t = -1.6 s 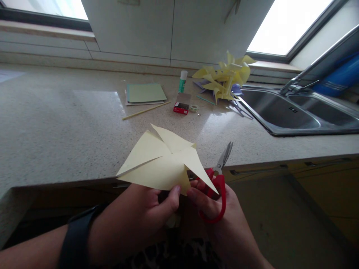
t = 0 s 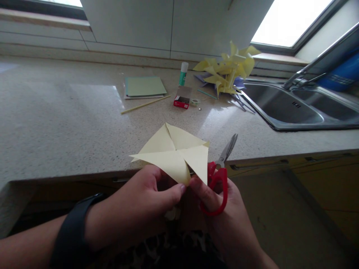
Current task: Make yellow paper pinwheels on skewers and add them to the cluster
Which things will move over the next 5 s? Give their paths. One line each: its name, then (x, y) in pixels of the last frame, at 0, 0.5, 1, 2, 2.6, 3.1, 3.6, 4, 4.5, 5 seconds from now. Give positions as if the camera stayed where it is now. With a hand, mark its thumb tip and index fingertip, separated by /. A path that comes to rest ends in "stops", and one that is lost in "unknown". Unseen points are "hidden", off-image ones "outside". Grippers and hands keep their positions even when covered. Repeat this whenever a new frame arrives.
yellow paper square with diagonal cuts: (175, 152) (176, 152) (175, 150) (171, 146) (171, 147) (171, 147) (165, 144) (158, 144) stops
red-handled scissors: (219, 172) (219, 172) (230, 185) (216, 215) (214, 213) (214, 212) (208, 212) (200, 211) (196, 210) (195, 207)
left hand: (193, 188)/(201, 183) (195, 189)/(200, 183) (188, 180)/(188, 187) (184, 175)/(178, 186) (183, 174)/(177, 185) (184, 177)/(175, 185) (187, 165)/(170, 186) (187, 160)/(170, 183) (188, 161)/(170, 183) (186, 160)/(173, 179)
right hand: (191, 181)/(187, 168) (190, 180)/(188, 173) (220, 181)/(216, 207) (212, 229)/(208, 226) (207, 225)/(207, 231) (205, 222)/(208, 232) (200, 228)/(198, 227) (186, 223)/(200, 238) (182, 221)/(197, 236) (182, 220)/(198, 236)

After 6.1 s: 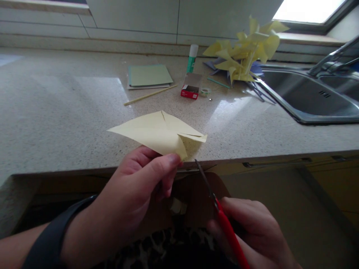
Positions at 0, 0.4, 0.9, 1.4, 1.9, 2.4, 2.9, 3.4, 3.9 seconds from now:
yellow paper square with diagonal cuts: (166, 134) (166, 133) (171, 139) (174, 141) (179, 146) (182, 150) (190, 157) (187, 152) (177, 141)
red-handled scissors: (220, 212) (227, 213) (236, 213) (238, 220) (247, 231) (249, 233) (256, 238) (260, 237) hidden
left hand: (186, 156)/(169, 181) (186, 146)/(189, 170) (199, 164)/(183, 187) (206, 174)/(203, 182) (203, 180)/(210, 183) (209, 189)/(215, 189) (211, 193)/(221, 190) (209, 189)/(221, 191) (202, 180)/(205, 183)
right hand: (205, 220)/(225, 241) (222, 235)/(216, 239) (226, 227)/(218, 216) (232, 236)/(226, 223) (249, 263)/(234, 237) (245, 259)/(233, 235) outside/(246, 248) outside/(249, 243) unknown

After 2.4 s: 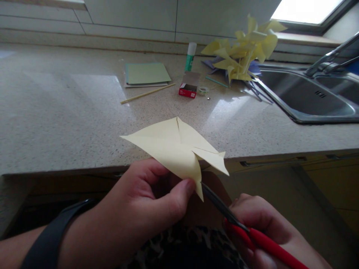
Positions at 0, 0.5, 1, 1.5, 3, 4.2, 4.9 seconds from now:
yellow paper square with diagonal cuts: (179, 149) (187, 156) (184, 151) (174, 140) (163, 124) (165, 124) (165, 126)
red-handled scissors: (246, 232) (252, 235) (256, 234) hidden (220, 133) (218, 134) (199, 149)
left hand: (206, 188)/(212, 188) (208, 192)/(218, 189) (206, 188)/(218, 190) (199, 179)/(202, 182) (180, 148)/(173, 162) (180, 152)/(172, 164) (182, 156)/(177, 162)
right hand: (241, 257)/(230, 234) outside/(242, 245) outside/(245, 241) unknown

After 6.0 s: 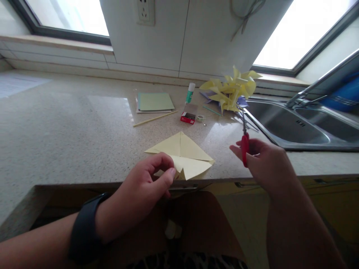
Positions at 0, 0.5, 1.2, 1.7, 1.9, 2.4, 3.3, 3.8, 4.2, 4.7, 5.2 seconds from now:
yellow paper square with diagonal cuts: (181, 155) (193, 157) (180, 152) (180, 150) (181, 149) (183, 142) stops
left hand: (177, 170)/(173, 176) (175, 166)/(169, 170) (149, 149)/(145, 152) (148, 149)/(144, 150) (149, 146)/(145, 149) (170, 177)/(182, 166) (173, 178)/(184, 164) stops
right hand: (230, 148)/(237, 150) (242, 144)/(248, 144) (244, 142)/(246, 149) (243, 142)/(247, 144) (246, 139)/(249, 140) (220, 111)/(219, 112) (194, 119)/(194, 114) (193, 118)/(195, 114) (193, 118)/(194, 114) stops

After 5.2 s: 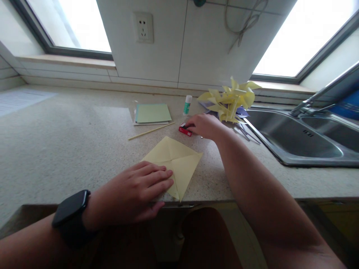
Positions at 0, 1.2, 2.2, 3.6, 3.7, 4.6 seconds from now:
yellow paper square with diagonal cuts: (172, 160) (172, 160) (172, 160) (162, 162) (160, 162) (155, 160)
small metal pin: hidden hidden hidden (162, 147) (157, 153) (151, 157)
left hand: (162, 200)/(175, 184) (162, 200)/(175, 184) (162, 200)/(174, 184) (154, 159)/(152, 159) (153, 157)/(149, 155) (147, 158)/(149, 159)
right hand: (187, 131)/(188, 126) (192, 131)/(194, 127) (191, 129)/(194, 128) (166, 149)/(165, 149) (161, 155)/(160, 156) (154, 160)/(153, 161)

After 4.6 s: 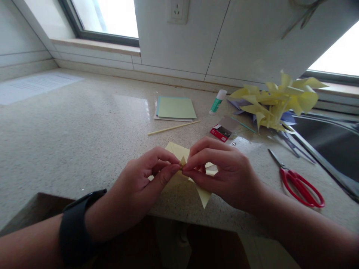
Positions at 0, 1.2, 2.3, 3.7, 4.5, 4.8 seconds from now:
yellow paper square with diagonal cuts: (188, 173) (186, 171) (185, 166) (183, 171) (184, 165) (186, 164)
small metal pin: (182, 167) (180, 165) (174, 157) (183, 169) hidden hidden
left hand: (176, 167)/(178, 168) (171, 171)/(175, 170) (165, 162)/(168, 162) (170, 174)/(178, 172) (172, 192)/(185, 190) (173, 187)/(183, 189)
right hand: (186, 172)/(186, 174) (209, 141)/(227, 154) (220, 160)/(219, 158) (198, 165)/(205, 156) (193, 179)/(196, 174) (193, 182)/(196, 179)

